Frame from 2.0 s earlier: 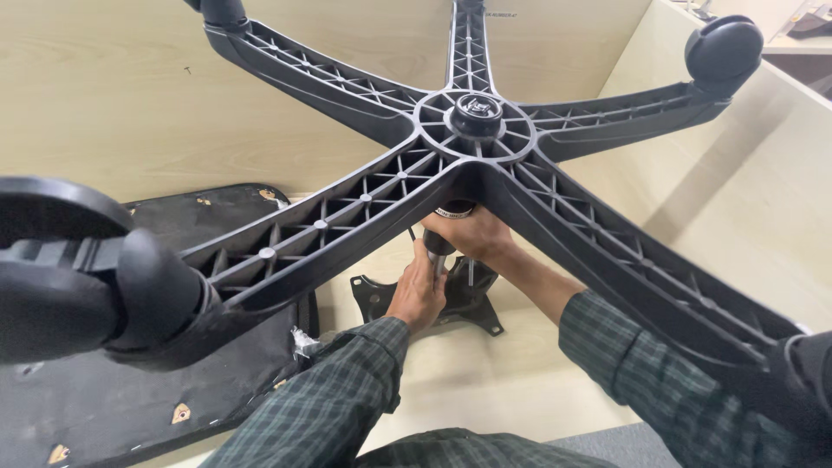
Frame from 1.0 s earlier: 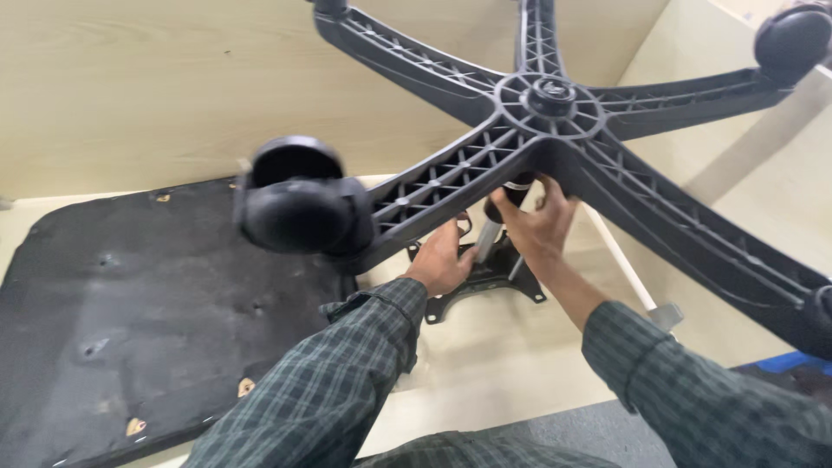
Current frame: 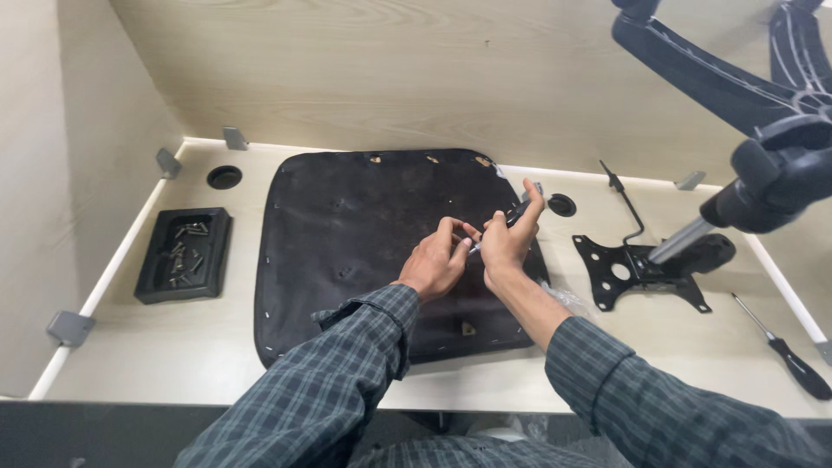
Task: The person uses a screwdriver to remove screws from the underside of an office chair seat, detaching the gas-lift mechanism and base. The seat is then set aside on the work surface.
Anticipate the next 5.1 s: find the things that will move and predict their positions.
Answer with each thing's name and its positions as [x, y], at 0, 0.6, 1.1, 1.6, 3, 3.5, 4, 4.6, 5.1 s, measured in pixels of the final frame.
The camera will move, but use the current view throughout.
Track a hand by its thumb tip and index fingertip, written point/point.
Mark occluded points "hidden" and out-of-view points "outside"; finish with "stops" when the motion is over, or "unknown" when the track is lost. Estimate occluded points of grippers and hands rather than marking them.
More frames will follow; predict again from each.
black-handled screwdriver: [504, 221] [413, 257] [446, 243] [414, 248] [321, 244] [320, 244] [330, 240] [365, 239] [404, 236]
small metal screw: hidden hidden hidden hidden hidden hidden [251, 190] [318, 208] hidden
left hand: [466, 242]/[460, 229] [385, 254]/[365, 238] [381, 247]/[352, 226] [358, 243]/[332, 219] [195, 229]/[201, 225] [193, 212]/[196, 206] [258, 190]/[258, 178] [313, 201]/[316, 199] [303, 212]/[301, 213]
right hand: [496, 217]/[523, 183] [393, 237]/[400, 223] [416, 229]/[435, 212] [376, 239]/[411, 210] [291, 243]/[301, 237] [292, 241]/[299, 237] [298, 227]/[302, 225] [341, 224]/[346, 220] [378, 226]/[388, 224]

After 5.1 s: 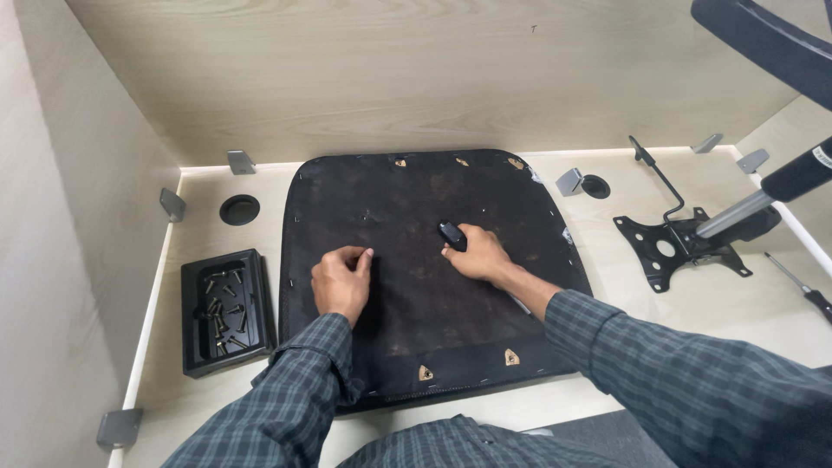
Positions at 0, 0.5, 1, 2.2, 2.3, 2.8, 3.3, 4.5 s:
black chair seat: [429, 270] [420, 267] [421, 276] [415, 286] [409, 291] [410, 296] [416, 299] [421, 298]
black-handled screwdriver: [476, 257] [530, 244] [561, 259] [532, 259] [531, 272] [496, 246] [512, 218] [521, 249]
left hand: [368, 253]/[362, 253] [346, 263]/[335, 260] [327, 274]/[317, 268] [354, 296]/[347, 274] [349, 296]/[342, 272] [352, 305]/[341, 284] [356, 303]/[347, 281] [378, 274]/[374, 254]
right hand: [445, 251]/[452, 246] [501, 240]/[520, 226] [529, 239]/[548, 233] [524, 262]/[527, 243] [520, 278]/[525, 254] [488, 254]/[480, 234] [501, 227]/[493, 217] [508, 255]/[510, 238]

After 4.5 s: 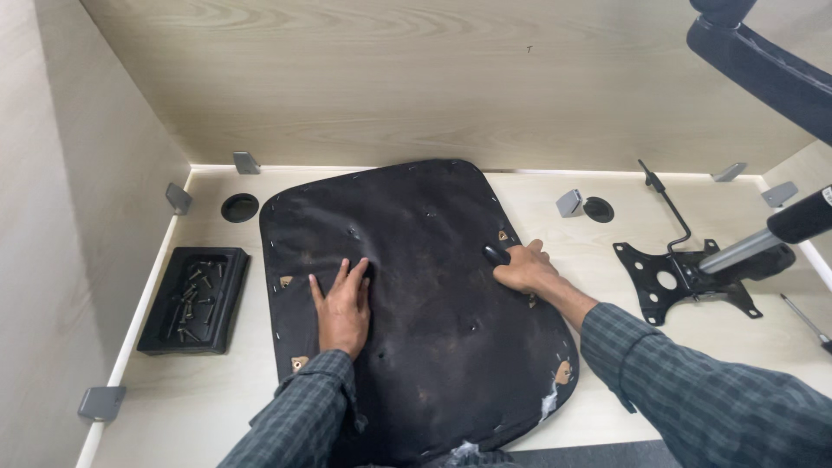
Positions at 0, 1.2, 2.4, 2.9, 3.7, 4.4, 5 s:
black chair seat: [410, 309] [396, 299] [383, 304] stops
black-handled screwdriver: [516, 269] [512, 283] [343, 211] [289, 206] [272, 204] [261, 200] [262, 202]
small metal screw: hidden [352, 258] [276, 250] [270, 253] stops
left hand: [365, 281]/[363, 261] [351, 259]/[348, 239] [274, 251]/[269, 246] [272, 255]/[258, 252] [271, 256]/[266, 248] stops
right hand: [501, 274]/[507, 256] [495, 287]/[504, 270] [321, 209]/[339, 211] [276, 207]/[303, 184] [260, 206]/[278, 174] [246, 201]/[263, 169] [248, 204]/[264, 174]

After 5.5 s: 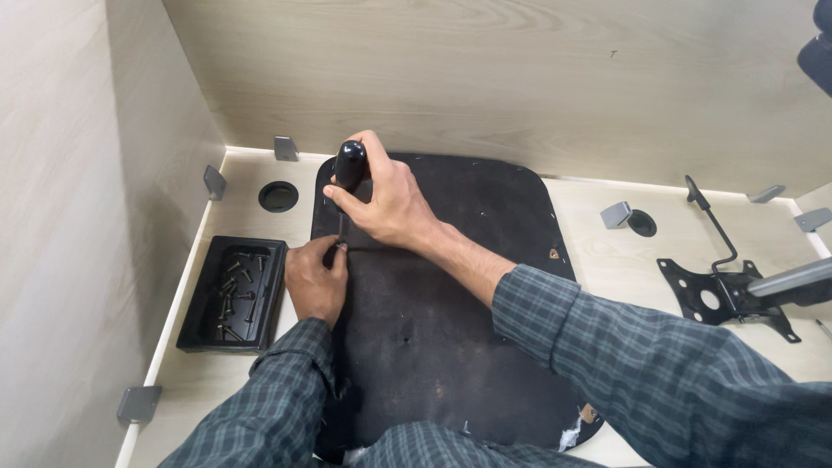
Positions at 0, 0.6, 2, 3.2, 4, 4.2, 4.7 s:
black-handled screwdriver: [347, 185] [352, 181] [354, 175] [324, 179] [339, 195] [332, 179] [363, 149]
right hand: [329, 188]/[347, 155] [334, 183]/[346, 151] [337, 175]/[352, 144] [317, 192]/[320, 164] [308, 193]/[317, 188] [322, 189]/[321, 165] [340, 154]/[350, 156]

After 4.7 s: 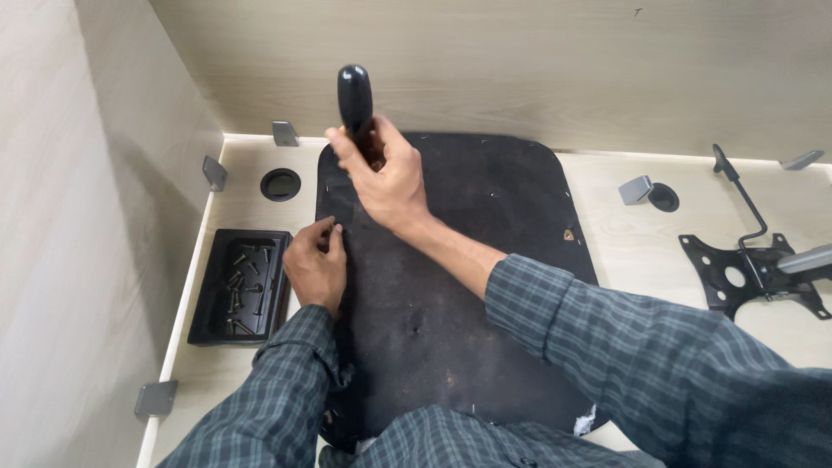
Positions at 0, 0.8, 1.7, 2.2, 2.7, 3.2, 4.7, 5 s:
black-handled screwdriver: [360, 134] [401, 226] stops
left hand: [339, 228]/[331, 221] [343, 227]/[334, 217] [343, 226]/[334, 214] [346, 227]/[343, 218] [349, 226]/[336, 217] [347, 225]/[339, 220] [346, 227]/[324, 205] [348, 225]/[331, 213]
right hand: [335, 141]/[347, 143] [374, 225]/[386, 226] stops

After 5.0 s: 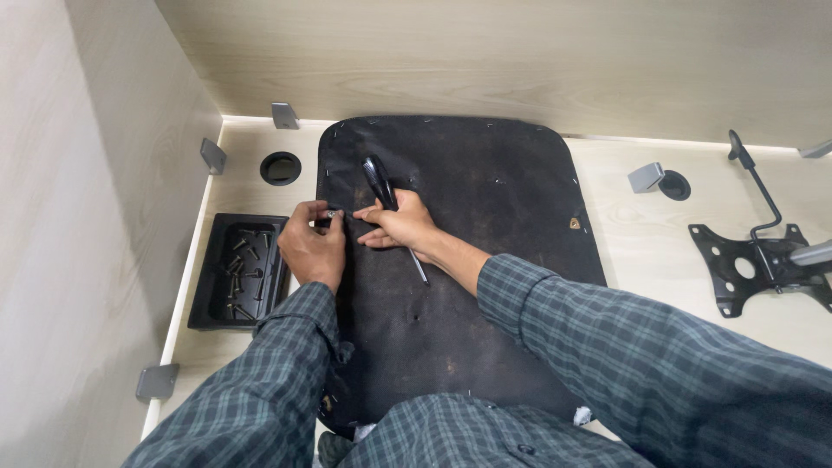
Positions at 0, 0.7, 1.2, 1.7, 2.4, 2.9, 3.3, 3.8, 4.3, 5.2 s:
black-handled screwdriver: [393, 212] [394, 210] [395, 210] [396, 211] [395, 212] [393, 150] [351, 159] [341, 160] stops
right hand: [367, 211]/[379, 210] [368, 209]/[378, 208] [368, 209]/[381, 208] [369, 209]/[380, 208] [370, 211]/[381, 210] [385, 130]/[372, 145] [327, 159]/[341, 167] [321, 160]/[336, 166] [325, 162]/[337, 170] [320, 168]/[340, 165]

